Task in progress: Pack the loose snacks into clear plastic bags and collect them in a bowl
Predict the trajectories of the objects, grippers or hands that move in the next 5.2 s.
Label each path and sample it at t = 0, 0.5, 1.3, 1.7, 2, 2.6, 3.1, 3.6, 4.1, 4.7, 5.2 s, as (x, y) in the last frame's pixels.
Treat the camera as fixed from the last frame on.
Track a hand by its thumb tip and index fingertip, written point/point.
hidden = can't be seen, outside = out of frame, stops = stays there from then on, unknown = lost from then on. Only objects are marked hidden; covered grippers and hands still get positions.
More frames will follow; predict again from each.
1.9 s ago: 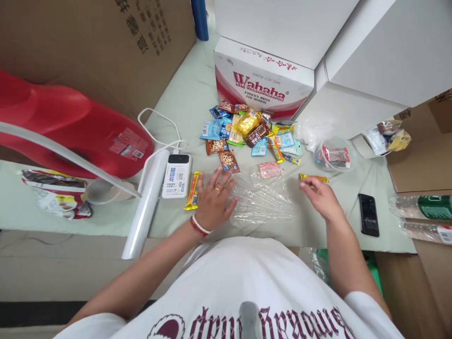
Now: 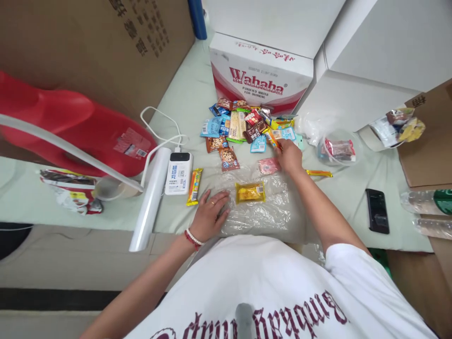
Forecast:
clear plastic bag: (263, 207) (263, 207) (245, 193) (246, 185) (255, 187) (241, 195) (241, 199) (253, 199) (248, 193) (275, 184) (340, 142)
yellow snack packet: (251, 192) (251, 192) (251, 192) (251, 187) (256, 189) (247, 195) (245, 197) (253, 196) (249, 190) (275, 183) (341, 138)
yellow-orange snack bar: (273, 140) (246, 205) (252, 202) (263, 198) (258, 203) (250, 208) (241, 211) (258, 209) (253, 204) (278, 192) (339, 150)
left hand: (225, 210)/(231, 201) (222, 234)/(233, 233) (218, 185)/(217, 187) (244, 206)/(256, 203) (243, 195)/(253, 193) (242, 200)/(246, 202) (229, 195)/(225, 192) (250, 201)/(254, 201) (248, 196)/(242, 188) (261, 204)/(269, 190) (231, 205)/(229, 199)
right hand: (276, 147)/(277, 142) (258, 206)/(251, 203) (273, 185)/(271, 188) (271, 185)/(271, 187) (270, 172)/(269, 168) (256, 203)/(246, 199) (255, 210)/(238, 206) (271, 198)/(265, 190) (259, 199)/(256, 200) (290, 193)/(288, 184) (357, 140)/(362, 142)

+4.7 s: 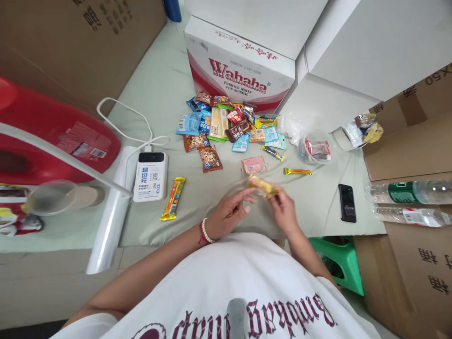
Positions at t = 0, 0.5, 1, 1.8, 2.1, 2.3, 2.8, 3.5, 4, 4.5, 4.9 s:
clear plastic bag: (261, 186) (319, 143) (324, 145) stops
yellow snack packet: (261, 185) (320, 139) (325, 142) stops
yellow-orange snack bar: (263, 192) (317, 149) (319, 150) (323, 151) stops
clear plastic bag: hidden hidden (292, 130) (250, 189) (251, 199) (238, 194) (232, 196) (237, 199) (238, 200) (237, 188) (248, 183)
left hand: (247, 206)/(255, 191) (215, 208)/(213, 202) (204, 213)/(203, 210) (242, 187)/(236, 183) (238, 185)/(235, 187) (213, 171)/(208, 177) (220, 163)/(216, 175) (229, 188)/(227, 191) (225, 182)/(226, 189) (209, 188)/(209, 176) (223, 194)/(228, 194)
right hand: (274, 192)/(273, 183) (332, 140)/(336, 142) (293, 124)/(297, 129) (260, 195)/(261, 201) (264, 194)/(267, 202) (277, 187)/(278, 192) (246, 182)/(248, 187) (252, 177)/(255, 182) (246, 182)/(246, 183) (264, 188)/(267, 191) (268, 188)/(271, 190)

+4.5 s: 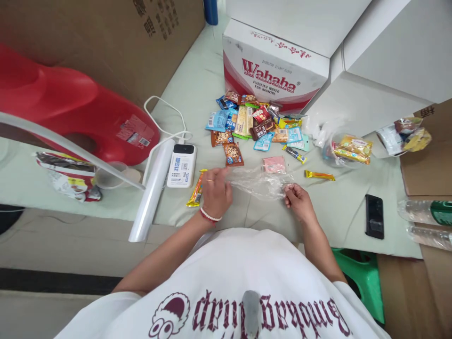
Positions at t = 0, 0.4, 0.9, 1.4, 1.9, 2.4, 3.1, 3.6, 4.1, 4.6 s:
clear plastic bag: (259, 184) (269, 181) (278, 182) (269, 201) (263, 200) (263, 200) (263, 200) (263, 200) (257, 211) (261, 192)
pink snack packet: (274, 164) (274, 164) (274, 164) (274, 164) (289, 157) (268, 148) (255, 191) (252, 199) (259, 198) (259, 198)
light blue snack packet: (263, 141) (263, 141) (263, 141) (263, 141) (263, 141) (270, 140) (245, 189) (245, 198) stops
left hand: (230, 181)/(231, 170) (242, 189)/(247, 190) (259, 183)/(257, 185) (243, 197)/(246, 194) (236, 220)/(243, 188) (246, 215)/(241, 183) (240, 206)/(237, 183) (231, 198)/(234, 187) (223, 227)/(241, 211) (237, 183)/(231, 175)
right hand: (282, 188)/(285, 191) (287, 188)/(288, 191) (289, 190)/(290, 192) (307, 168)/(303, 164) (284, 161)/(289, 160) (266, 142)/(276, 138) (255, 198)/(251, 180) (254, 207)/(246, 191) (276, 224)/(269, 223) (286, 192)/(288, 191)

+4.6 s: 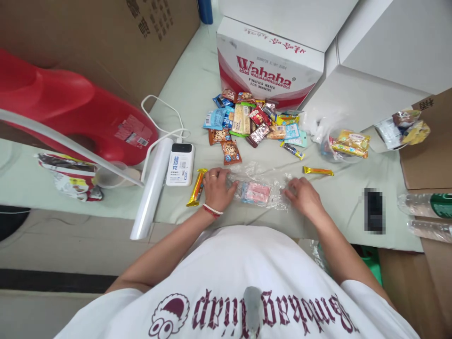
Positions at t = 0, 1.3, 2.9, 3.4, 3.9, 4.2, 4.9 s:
clear plastic bag: (258, 188) (255, 192) hidden (340, 143) (344, 136) (347, 130) (347, 130)
pink snack packet: (257, 193) (254, 192) hidden (340, 147) hidden hidden hidden
light blue snack packet: (244, 192) (248, 187) hidden (338, 137) (341, 133) (344, 130) (344, 130)
clear plastic bag: hidden hidden hidden hidden (318, 128) (303, 123) (261, 198)
left hand: (235, 181)/(230, 173) (223, 180)/(231, 178) (251, 197)/(250, 180) (233, 201)/(235, 192) (233, 200)/(237, 195) (232, 201)/(235, 198) (266, 193)/(262, 190)
right hand: (284, 188)/(287, 187) (257, 200)/(243, 196) unknown

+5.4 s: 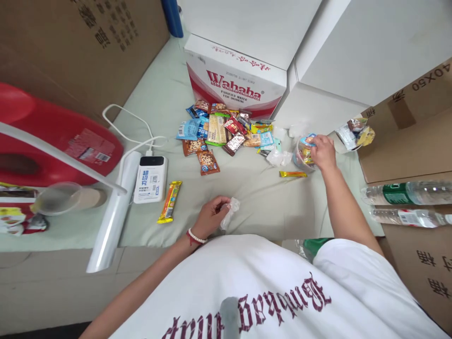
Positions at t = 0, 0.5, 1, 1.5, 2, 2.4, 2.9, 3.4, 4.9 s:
clear plastic bag: (308, 143) (303, 152) (303, 150) stops
clear plastic bag: (230, 212) (231, 212) (230, 213) (227, 196) (231, 194) (232, 190) (222, 184) (231, 186) (230, 199)
left hand: (231, 206)/(232, 205) (232, 208)/(234, 207) (231, 209)/(233, 208) (223, 188)/(223, 191) (234, 198)/(228, 199) (231, 194)/(226, 198) (224, 192)/(221, 196) (233, 200)/(228, 192) (213, 177)/(211, 181)
right hand: (314, 148)/(308, 142) (306, 146)/(304, 144) (299, 143)/(303, 147) (246, 181)/(246, 183) (234, 193)/(237, 195) (235, 195)/(239, 192) (253, 173)/(255, 165) (234, 190)/(240, 195) (258, 179)/(257, 181)

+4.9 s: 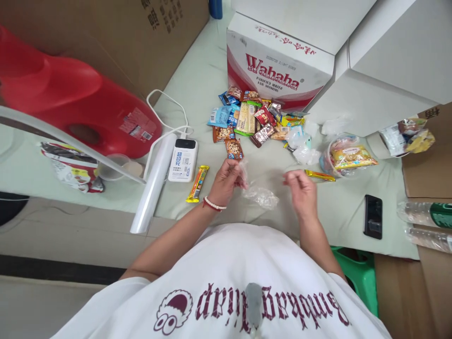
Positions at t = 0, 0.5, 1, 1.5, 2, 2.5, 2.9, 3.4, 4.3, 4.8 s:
clear plastic bag: (256, 190) (255, 187) (254, 190) (249, 184) (259, 182) (261, 184) (267, 186) (263, 187) (258, 190) (258, 190)
dark brown snack packet: (262, 135) (262, 135) (262, 135) (262, 135) (262, 135) (262, 135) (262, 135) (262, 135) (233, 143) (256, 183)
brown nut snack packet: (234, 149) (234, 149) (234, 149) (234, 149) (234, 149) (234, 149) (234, 149) (234, 149) (237, 155) (250, 184)
left hand: (242, 166)/(238, 169) (247, 170)/(242, 177) (243, 167)/(238, 176) (252, 180)/(244, 182) (225, 163)/(218, 168) (234, 182)/(226, 158) (246, 196)/(252, 176) (242, 211)/(247, 180) (245, 219)/(250, 184) (239, 211)/(245, 175)
right hand: (286, 174)/(283, 176) (262, 176)/(263, 181) (267, 173)/(265, 173) (250, 181)/(253, 183) (291, 169)/(295, 174) (292, 166)/(295, 172) (296, 165)/(296, 169) (278, 174)/(272, 170) (233, 154)/(239, 145) (261, 191)/(257, 181)

